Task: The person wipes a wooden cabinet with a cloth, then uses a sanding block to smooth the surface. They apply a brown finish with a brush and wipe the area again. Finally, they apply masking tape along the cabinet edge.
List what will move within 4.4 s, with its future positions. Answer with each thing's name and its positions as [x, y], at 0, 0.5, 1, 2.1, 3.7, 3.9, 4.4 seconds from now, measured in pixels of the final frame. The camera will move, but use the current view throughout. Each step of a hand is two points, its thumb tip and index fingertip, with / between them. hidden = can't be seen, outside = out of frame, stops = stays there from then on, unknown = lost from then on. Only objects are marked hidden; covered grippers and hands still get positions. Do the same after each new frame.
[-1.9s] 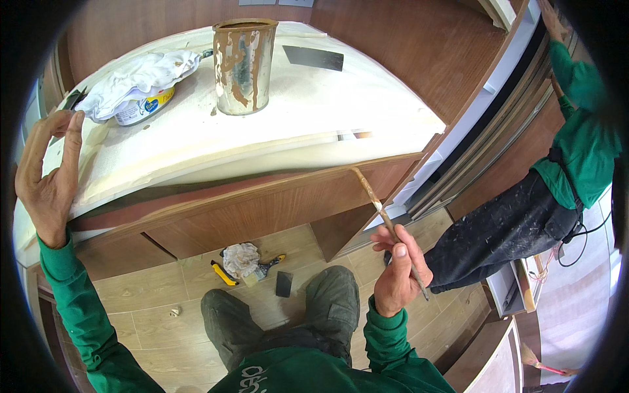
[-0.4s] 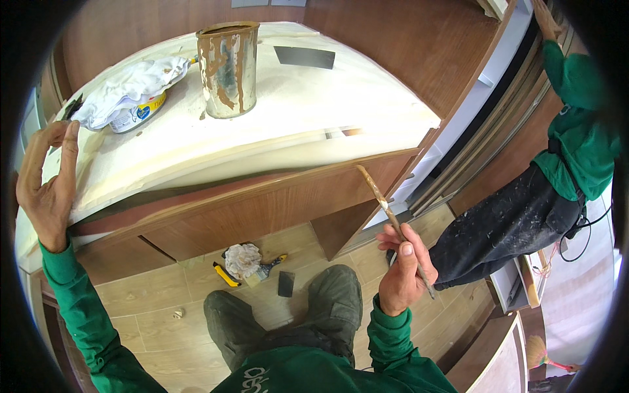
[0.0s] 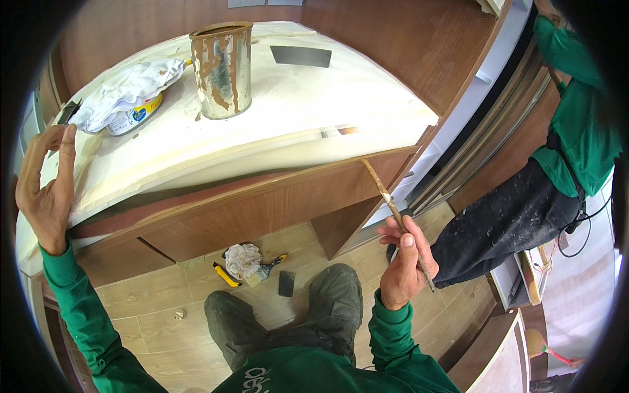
thin paintbrush: [397, 218] [409, 237] [410, 267] [396, 282] [378, 304] [364, 295] [371, 295]
right hand: [406, 236]/[404, 216] [429, 257]/[420, 239] [429, 275]/[419, 265] [416, 287]/[404, 280] [392, 310]/[383, 301] [378, 298]/[368, 292] [382, 297]/[371, 291]

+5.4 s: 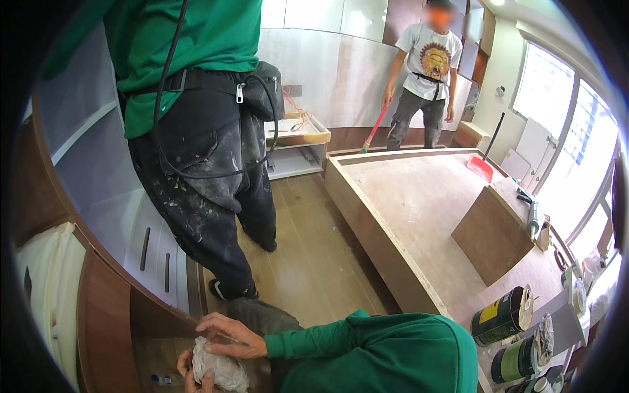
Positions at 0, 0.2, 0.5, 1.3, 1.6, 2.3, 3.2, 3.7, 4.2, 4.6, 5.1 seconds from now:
thin paintbrush: hidden hidden hidden hidden [208, 387] outside outside outside outside outside outside
stained white rag: [218, 367] [222, 371] [217, 379] [227, 392] outside [180, 367] [94, 359] hidden hidden hidden outside
left hand: [206, 373]/[196, 361] [205, 362]/[194, 345] [203, 360]/[194, 350] [200, 373]/[203, 368] [202, 385]/[208, 381] outside outside outside outside outside outside
right hand: [211, 347]/[199, 329] [209, 346]/[197, 328] [208, 351]/[197, 338] [213, 380]/[200, 371] [219, 392]/[203, 384] [192, 347]/[183, 345] [91, 314]/[98, 323] [98, 379]/[101, 382] unknown

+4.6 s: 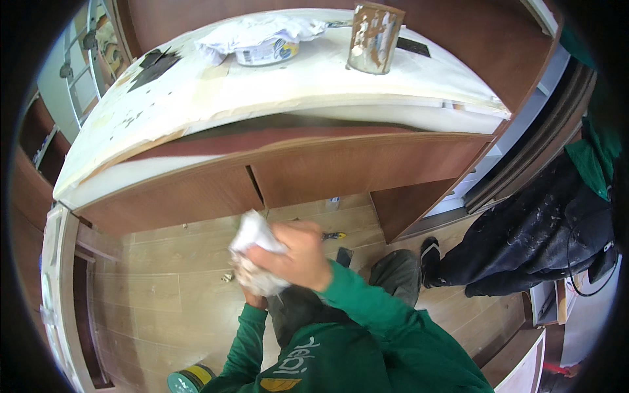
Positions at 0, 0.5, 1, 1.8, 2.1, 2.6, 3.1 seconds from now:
thin paintbrush: [270, 272] [257, 276] [266, 269] [292, 270] [102, 127] outside hidden
stained white rag: [255, 253] [380, 261] [346, 268] [320, 261] stops
left hand: [253, 268]/[255, 263] [253, 271]/[258, 274] [262, 270]/[269, 272] [282, 281]/[290, 270] [119, 148]/[146, 88] outside [315, 240]/[359, 231]
right hand: [245, 248]/[267, 243] [387, 255]/[386, 247] [351, 256]/[347, 254] [405, 258]/[411, 253] [397, 265]/[399, 262] [398, 269]/[398, 268] [407, 279]/[401, 280]

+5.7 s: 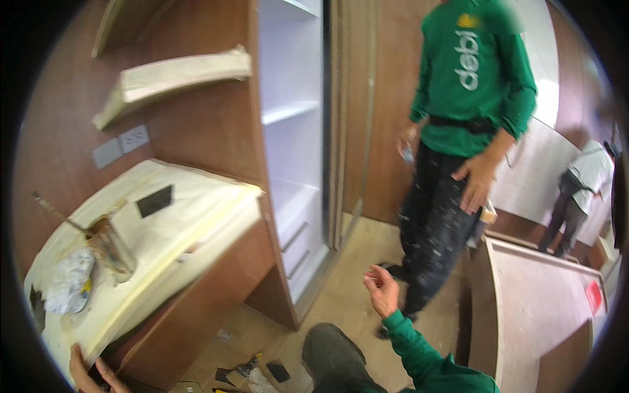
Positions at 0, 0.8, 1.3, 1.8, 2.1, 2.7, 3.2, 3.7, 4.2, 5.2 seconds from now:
left hand: [94, 354]/[77, 346] [104, 347]/[78, 341] outside outside outside unknown
right hand: [365, 279]/[370, 268] [315, 289]/[315, 280] [316, 373]/[313, 364] [305, 372]/[302, 357] [304, 369]/[302, 358] [269, 375]/[264, 366] outside outside unknown

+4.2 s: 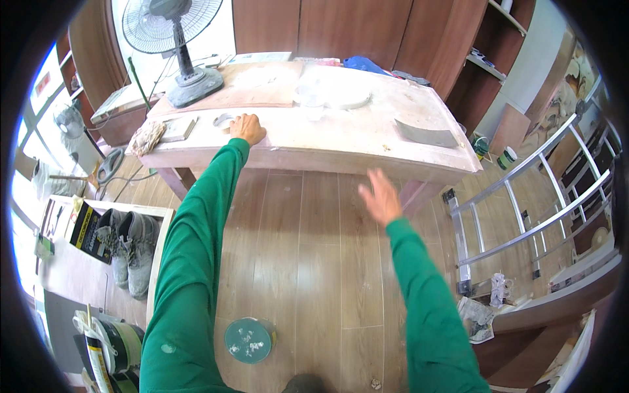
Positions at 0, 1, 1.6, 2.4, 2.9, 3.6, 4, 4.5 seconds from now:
masking tape roll: [226, 122] [328, 163] outside outside outside outside outside outside
left hand: [261, 127]/[255, 122] [305, 189]/[297, 179] outside outside outside outside outside outside
right hand: [358, 193]/[369, 175] [353, 160]/[363, 145] outside outside outside outside outside outside

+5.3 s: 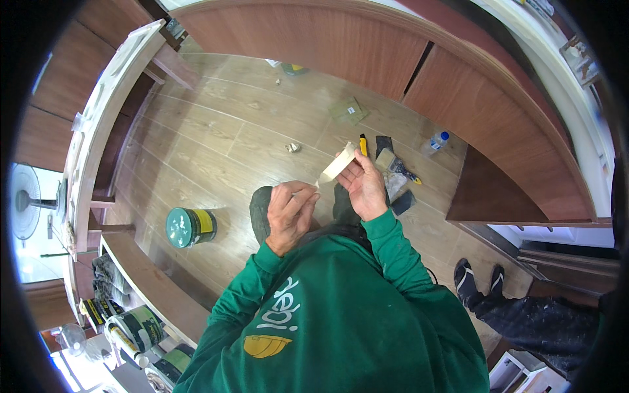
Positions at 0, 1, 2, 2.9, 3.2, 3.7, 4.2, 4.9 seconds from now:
masking tape roll: [339, 162] [336, 172] [349, 179] [340, 201] [339, 187] [318, 206] [321, 199] [283, 176]
left hand: [314, 199]/[316, 191] [323, 187]/[326, 184] [224, 173]/[246, 156] [289, 195]/[297, 179] [294, 197]/[295, 175] [306, 201]/[303, 197] [296, 199]/[286, 187] [274, 179]/[278, 178]
right hand: [359, 151]/[348, 151] [348, 172]/[339, 168] [375, 158]/[364, 169] [357, 174]/[344, 186] [356, 171]/[343, 175] [333, 184]/[324, 184] [314, 198]/[317, 197] [286, 188]/[277, 182]

